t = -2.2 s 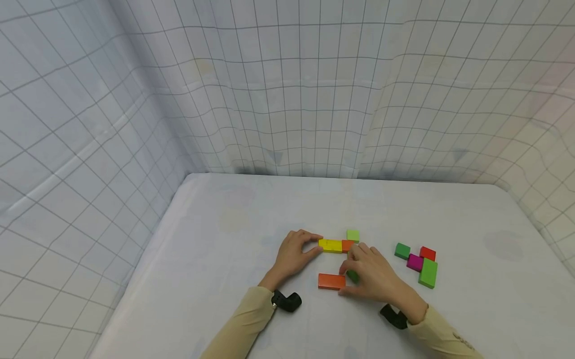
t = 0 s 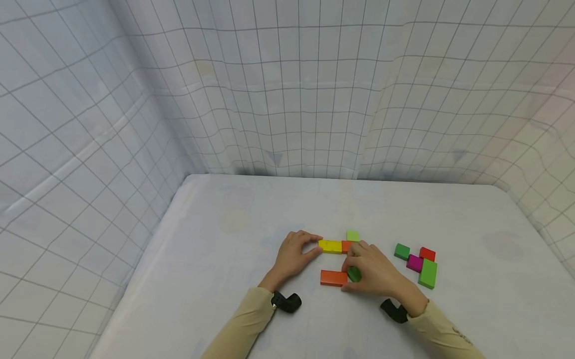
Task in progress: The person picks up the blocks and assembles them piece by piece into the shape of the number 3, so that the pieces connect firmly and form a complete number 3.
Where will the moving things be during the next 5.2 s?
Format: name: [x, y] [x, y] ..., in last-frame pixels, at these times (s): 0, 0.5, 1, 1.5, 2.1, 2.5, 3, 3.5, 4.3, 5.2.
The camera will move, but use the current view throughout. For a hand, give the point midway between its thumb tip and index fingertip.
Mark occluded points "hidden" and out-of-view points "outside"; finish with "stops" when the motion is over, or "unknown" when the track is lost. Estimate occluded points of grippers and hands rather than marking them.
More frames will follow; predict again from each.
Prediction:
dark green square block: [402, 251] [402, 251] [402, 251] [402, 251] [402, 251] [402, 251] [402, 251] [402, 251] [402, 251] [389, 274]
right hand: [334, 282] [334, 281] [334, 281] [334, 281] [334, 281] [334, 282] [334, 282] [357, 256] [394, 255] [383, 278]

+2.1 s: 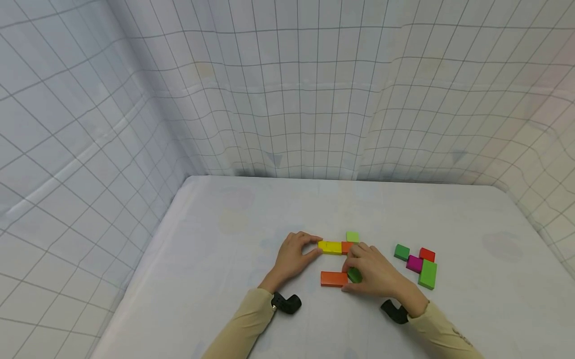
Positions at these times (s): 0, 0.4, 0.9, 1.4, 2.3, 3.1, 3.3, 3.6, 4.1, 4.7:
dark green square block: [402, 252] [402, 252] [402, 252] [402, 252] [402, 252] [389, 274] [389, 283] [383, 297] [375, 306] [349, 312]
right hand: [334, 282] [334, 283] [334, 283] [357, 257] [394, 256] [383, 278] [382, 288] [374, 301] [367, 310] [343, 315]

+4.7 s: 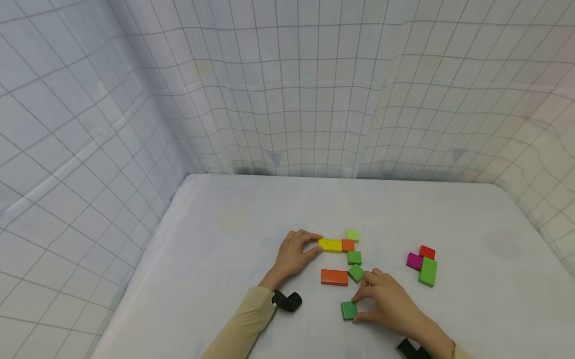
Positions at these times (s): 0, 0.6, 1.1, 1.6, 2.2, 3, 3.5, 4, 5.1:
dark green square block: [349, 310] [318, 299] [307, 288] [305, 284] [307, 280] [308, 276] [309, 275] stops
right hand: [343, 313] [313, 301] [301, 290] [300, 286] [301, 283] [302, 281] [303, 280] stops

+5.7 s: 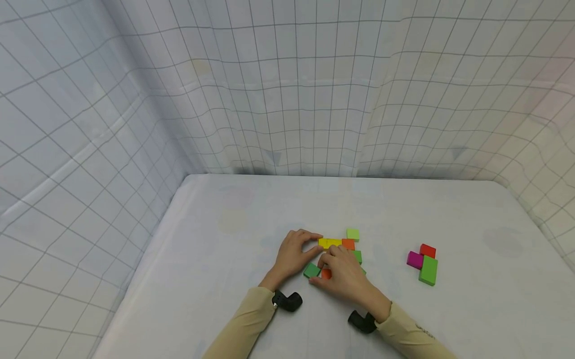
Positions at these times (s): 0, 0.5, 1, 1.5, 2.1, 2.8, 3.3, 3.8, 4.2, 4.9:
right hand: [307, 277] [307, 277] [307, 276] [307, 277] [307, 277] [308, 276] [348, 258] [413, 239] [416, 242] [404, 241]

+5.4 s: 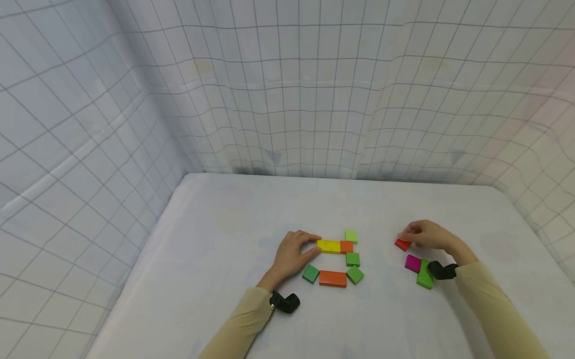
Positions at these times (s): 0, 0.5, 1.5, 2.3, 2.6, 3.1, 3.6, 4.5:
red square block: [402, 244] [381, 236] [359, 222] [353, 224] stops
magenta square block: [412, 263] [412, 263] hidden hidden hidden hidden [413, 264] [394, 249]
right hand: [392, 239] [372, 234] [352, 221] [345, 224] [345, 224] [352, 223] [394, 250] [385, 250]

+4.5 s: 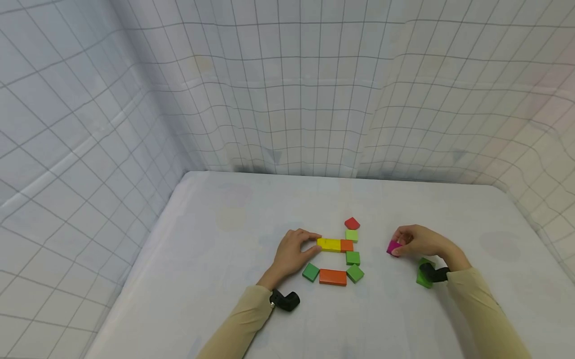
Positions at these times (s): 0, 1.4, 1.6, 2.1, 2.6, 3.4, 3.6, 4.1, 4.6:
green rectangular block: [424, 274] [418, 244] [410, 235] [385, 216] [361, 204] [343, 206] [341, 206] [338, 210] [338, 211]
right hand: [385, 249] [406, 239] [399, 230] [378, 212] [358, 203] [341, 206] [339, 207] [336, 211] [336, 212]

